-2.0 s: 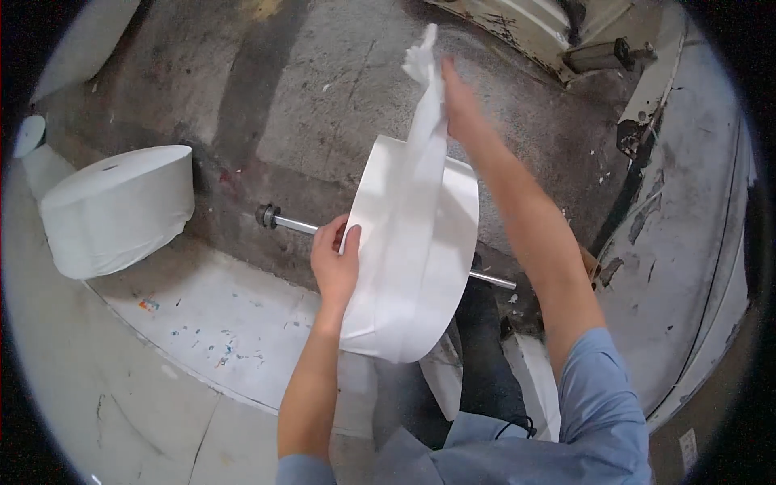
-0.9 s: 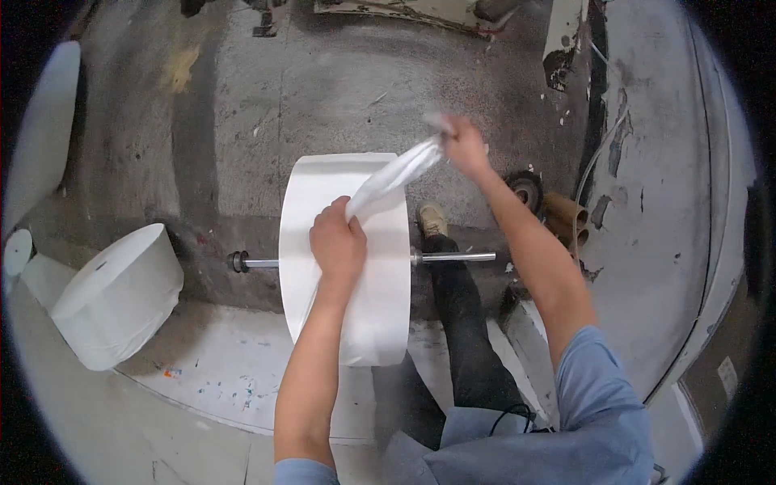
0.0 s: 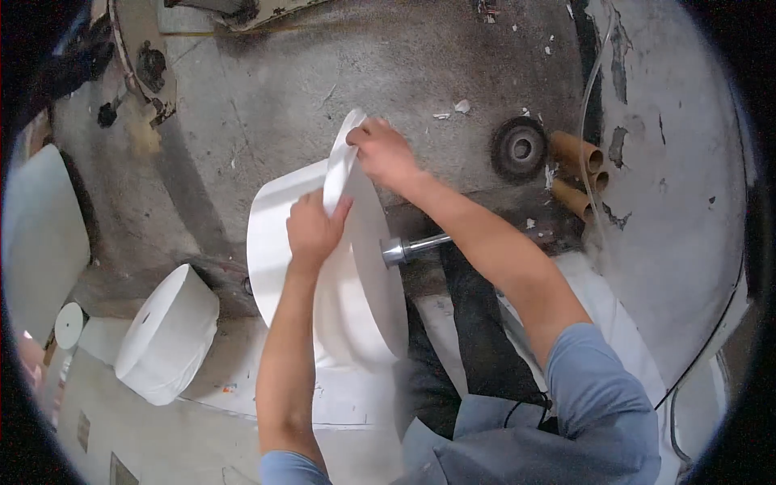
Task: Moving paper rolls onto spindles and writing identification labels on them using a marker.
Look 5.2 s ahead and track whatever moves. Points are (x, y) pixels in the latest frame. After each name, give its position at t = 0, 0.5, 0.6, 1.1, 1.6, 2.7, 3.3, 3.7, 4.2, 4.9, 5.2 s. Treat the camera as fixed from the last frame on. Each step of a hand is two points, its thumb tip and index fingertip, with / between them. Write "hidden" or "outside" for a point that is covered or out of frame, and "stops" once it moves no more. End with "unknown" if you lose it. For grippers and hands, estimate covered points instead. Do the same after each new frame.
large white paper roll: (327, 261) (321, 284) (323, 288) (321, 285) (315, 293) (321, 297) (356, 332) (369, 327) (359, 307) (349, 303) (347, 301)
metal spindle with black disc: (400, 251) (394, 264) (393, 270) (396, 269) (394, 282) (400, 275) (420, 315) (427, 300) (421, 284) (416, 280) (414, 280)
left hand: (337, 201)/(324, 199) (285, 275)/(260, 264) (285, 273)/(260, 262) (277, 260)/(255, 248) (274, 253)/(254, 239) (251, 219)/(249, 216) (313, 272)/(320, 271) (348, 237)/(349, 245) (341, 211)/(346, 209) (359, 233)/(366, 228) (358, 231)/(364, 227)
right hand: (361, 155)/(353, 143) (350, 299)/(370, 266) (352, 293)/(372, 263) (346, 277)/(366, 251) (342, 293)/(372, 279) (341, 285)/(363, 279) (381, 333)/(397, 328) (364, 325)/(391, 316) (372, 256)/(375, 253) (405, 199)/(401, 197) (409, 201)/(394, 208)

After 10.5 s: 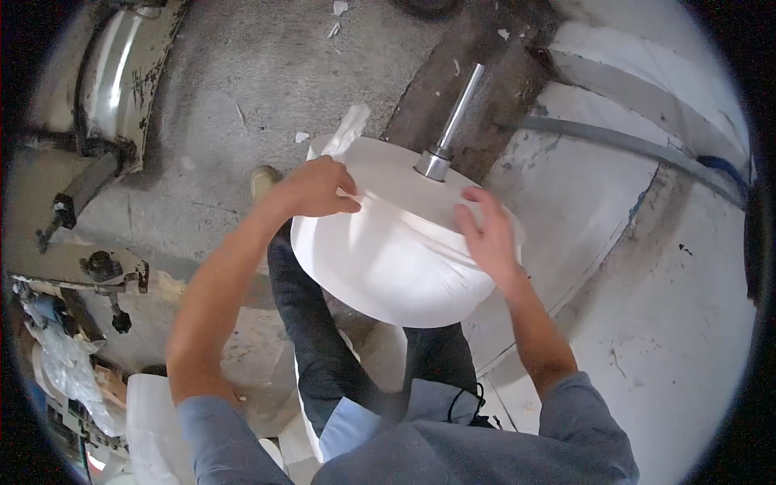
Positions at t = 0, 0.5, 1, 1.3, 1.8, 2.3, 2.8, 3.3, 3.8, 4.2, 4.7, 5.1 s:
large white paper roll: (403, 233) (410, 236) (410, 238) (416, 238) (412, 229) (447, 238) (444, 254) (365, 301) stops
metal spindle with black disc: (433, 164) (445, 167) (478, 183) (489, 195) (476, 211) (381, 257) (365, 231) (325, 233) (307, 241) (292, 240) (275, 271) (218, 317)
left hand: (350, 206)/(350, 195) (345, 199)/(344, 172) (398, 256)/(375, 223) (408, 248)/(377, 215) (374, 286)/(341, 251) (459, 292)/(476, 264) (468, 285)/(490, 255) (391, 330)/(407, 314) (283, 292)/(277, 288) (261, 286)/(259, 283) (235, 300)/(232, 293) (176, 352)/(170, 349)
right hand: (462, 208)/(469, 191) (494, 223)/(492, 220) (481, 221)/(483, 219) (497, 234)/(496, 223) (424, 335)/(427, 332) (375, 290)/(384, 279) (339, 274)/(344, 273) (287, 298)/(293, 302) (251, 312)/(255, 307) (313, 315)/(318, 309) (275, 273)/(280, 264) (218, 323)/(218, 315)

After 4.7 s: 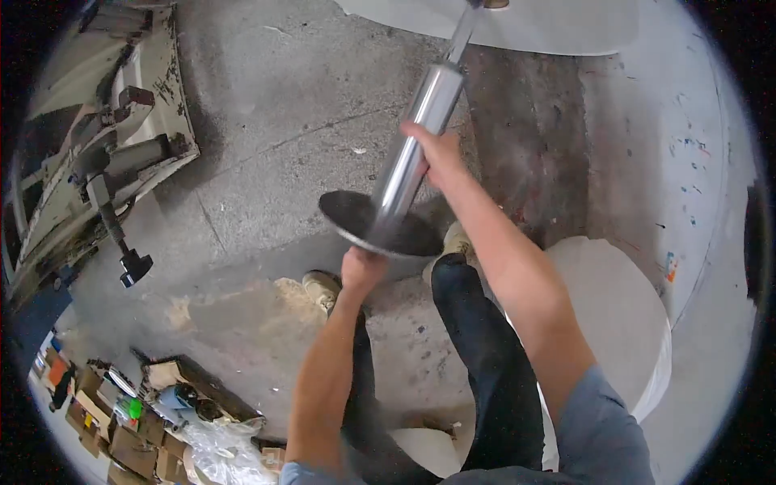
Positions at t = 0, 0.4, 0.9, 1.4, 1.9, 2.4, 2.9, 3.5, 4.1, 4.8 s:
metal spindle with black disc: (412, 152) (362, 305) outside outside outside (503, 466) (514, 403) (515, 398) (520, 391) (551, 388)
left hand: (380, 251)/(373, 246) (308, 375)/(299, 375) (322, 484)/(305, 477) outside outside (405, 455)/(396, 448) (435, 411)/(428, 403) (433, 416)/(426, 411) (443, 402)/(442, 394) (505, 375)/(493, 371)
right hand: (404, 126)/(410, 129) (349, 270)/(350, 269) (362, 410)/(354, 395) (416, 457)/(407, 443) (444, 459)/(435, 451) (477, 420)/(472, 411) (536, 443)/(539, 436) (636, 397)/(633, 386) (643, 411)/(646, 398) (654, 398)/(656, 386)

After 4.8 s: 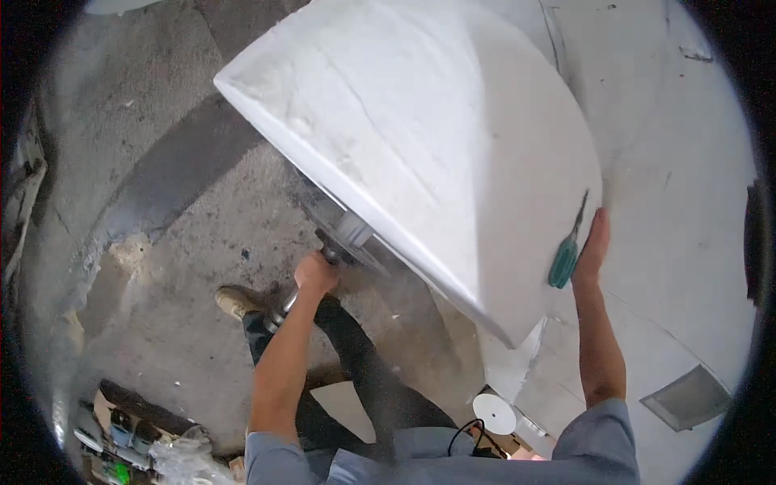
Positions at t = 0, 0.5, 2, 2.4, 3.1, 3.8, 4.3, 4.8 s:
metal spindle with black disc: (347, 235) (335, 268) (394, 296) (394, 296) (394, 296) hidden hidden hidden
green-handled scissors: (566, 252) (566, 252) (566, 252) (554, 244) (206, 390) hidden hidden hidden
left hand: (335, 265)/(321, 266) (328, 273)/(319, 266) (310, 329)/(290, 324) (252, 410)/(249, 407) (182, 457)/(184, 446) (154, 463)/(161, 461) unknown
right hand: (589, 216)/(584, 202) (581, 231)/(570, 230) (587, 223)/(604, 209) (533, 259)/(543, 247) (226, 397)/(228, 382) unknown

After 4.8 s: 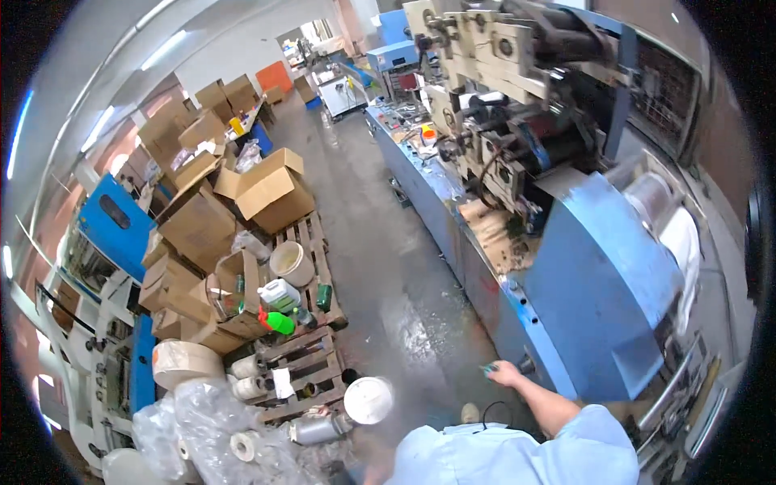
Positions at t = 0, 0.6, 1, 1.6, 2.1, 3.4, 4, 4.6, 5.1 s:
green-handled scissors: (487, 369) (459, 288) (416, 222) (404, 130) hidden (414, 132) (417, 122) (433, 147) (413, 118)
left hand: (386, 456)/(389, 459) (339, 326)/(339, 331) (327, 253)/(325, 259) (311, 214)/(311, 217) (303, 171)/(304, 175) (330, 133)/(328, 134) (336, 130)/(332, 128) (334, 126)/(331, 125) (327, 139)/(326, 142)
right hand: (488, 377)/(493, 374) (459, 289)/(460, 289) (414, 221)/(418, 224) (401, 128)/(404, 127) (396, 120)/(400, 116) (416, 129)/(411, 136) (417, 120)/(417, 125) (430, 147)/(431, 149) (406, 120)/(410, 121)

